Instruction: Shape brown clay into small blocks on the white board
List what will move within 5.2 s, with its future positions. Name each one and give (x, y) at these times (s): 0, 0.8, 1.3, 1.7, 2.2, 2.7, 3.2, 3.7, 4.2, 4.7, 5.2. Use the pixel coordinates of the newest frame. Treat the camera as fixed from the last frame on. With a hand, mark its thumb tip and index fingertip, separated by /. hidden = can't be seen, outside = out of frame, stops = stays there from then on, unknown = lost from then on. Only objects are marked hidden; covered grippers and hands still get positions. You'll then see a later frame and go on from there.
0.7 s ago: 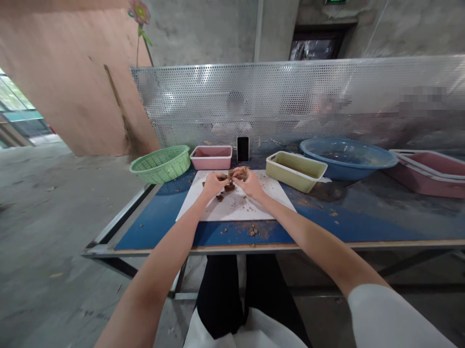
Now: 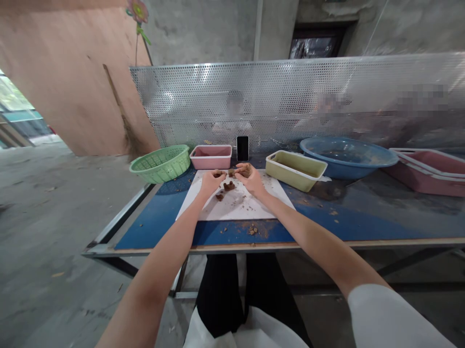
small brown clay piece: (217, 174) (216, 174) (214, 177) (208, 173) (203, 170) (203, 171) (204, 170) (202, 172) (218, 174) stops
left hand: (226, 175)/(226, 177) (223, 174)/(223, 176) (219, 178)/(222, 177) (209, 179)/(217, 173) (203, 175)/(209, 169) (203, 175)/(210, 170) (204, 176)/(211, 171) (204, 176)/(211, 171) (228, 172)/(228, 175) (231, 174)/(231, 179) (231, 174)/(229, 181)
right hand: (234, 174)/(238, 167) (235, 175)/(237, 168) (231, 182)/(228, 177) (229, 186)/(220, 177) (228, 186)/(220, 177) (227, 187)/(221, 177) (229, 186)/(220, 182) (229, 182)/(222, 175) (231, 177)/(231, 164) stops

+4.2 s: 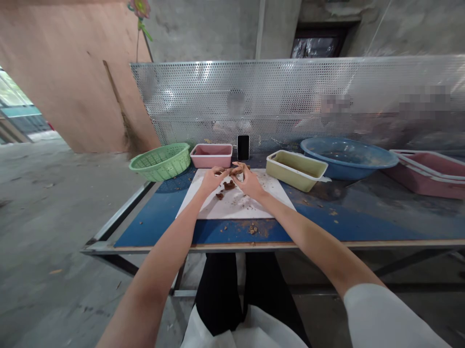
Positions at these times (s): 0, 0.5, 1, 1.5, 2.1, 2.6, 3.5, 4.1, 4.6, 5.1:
left hand: (229, 171)/(228, 174) (232, 173)/(232, 178) (232, 173)/(230, 180) (231, 171)/(229, 178) (232, 172)/(232, 178) (233, 172)/(232, 178) (208, 164)/(212, 165) stops
right hand: (232, 176)/(232, 163) (231, 177)/(230, 167) (231, 175)/(232, 165) (230, 177)/(231, 167) (231, 175)/(232, 168) (231, 175)/(231, 167) (230, 186)/(222, 176) stops

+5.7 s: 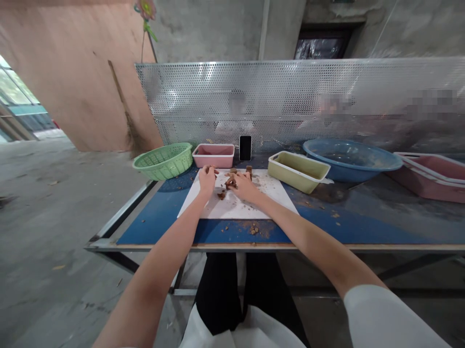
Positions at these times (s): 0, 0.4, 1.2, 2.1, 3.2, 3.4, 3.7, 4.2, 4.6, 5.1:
small brown clay piece: (215, 172) (220, 178) stops
left hand: (214, 169)/(216, 169) (230, 183)/(229, 180) (230, 185)/(229, 185) (229, 186)/(229, 186) (229, 184)/(230, 183) (229, 184)/(229, 184) stops
right hand: (229, 185)/(225, 176) (232, 186)/(235, 192) (234, 179)/(235, 184) stops

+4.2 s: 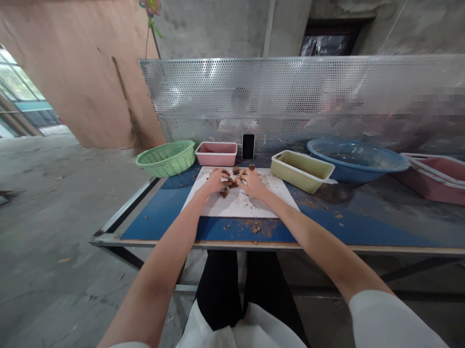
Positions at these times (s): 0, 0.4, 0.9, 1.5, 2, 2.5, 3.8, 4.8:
right hand: (236, 180)/(237, 185) (236, 180)/(237, 185) (236, 180)/(237, 185) (233, 188)/(237, 193) stops

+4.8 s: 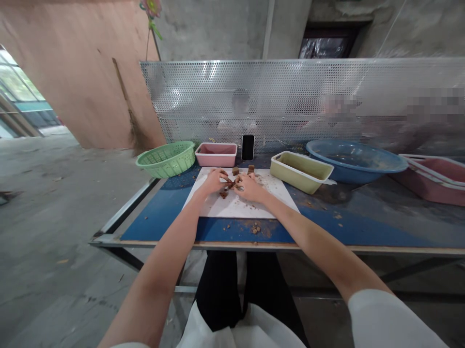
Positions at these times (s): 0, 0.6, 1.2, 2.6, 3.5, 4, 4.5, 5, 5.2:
left hand: (231, 184)/(231, 184) (229, 174)/(230, 175) (230, 176)/(230, 181) (237, 181)/(235, 184) (240, 186)/(233, 186) stops
right hand: (234, 187)/(238, 193) (236, 182)/(239, 188) (237, 184)/(242, 191) (284, 160)/(295, 170) (239, 190)/(250, 192) stops

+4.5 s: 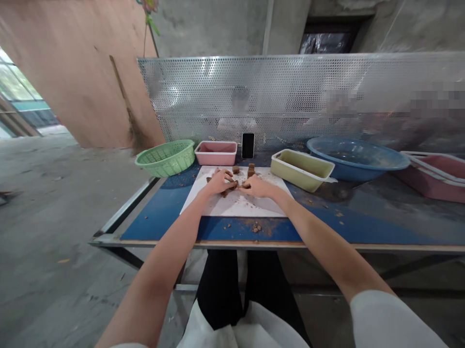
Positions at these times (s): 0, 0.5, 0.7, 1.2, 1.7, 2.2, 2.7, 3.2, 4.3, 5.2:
left hand: (237, 183)/(233, 186) (239, 183)/(233, 186) (238, 184)/(233, 186) (238, 183)/(233, 186) (238, 183)/(233, 187) (237, 183)/(233, 186) (237, 183)/(233, 186) (237, 183)/(233, 186) (220, 172)/(224, 169) (221, 173)/(225, 171)
right hand: (239, 190)/(252, 192) (239, 188)/(252, 190) (238, 191)/(251, 192) (238, 189)/(250, 191) (238, 191)/(251, 192) (241, 189)/(252, 190) (241, 187)/(252, 190) (241, 188)/(252, 191) (243, 183)/(237, 185) (232, 188)/(236, 175)

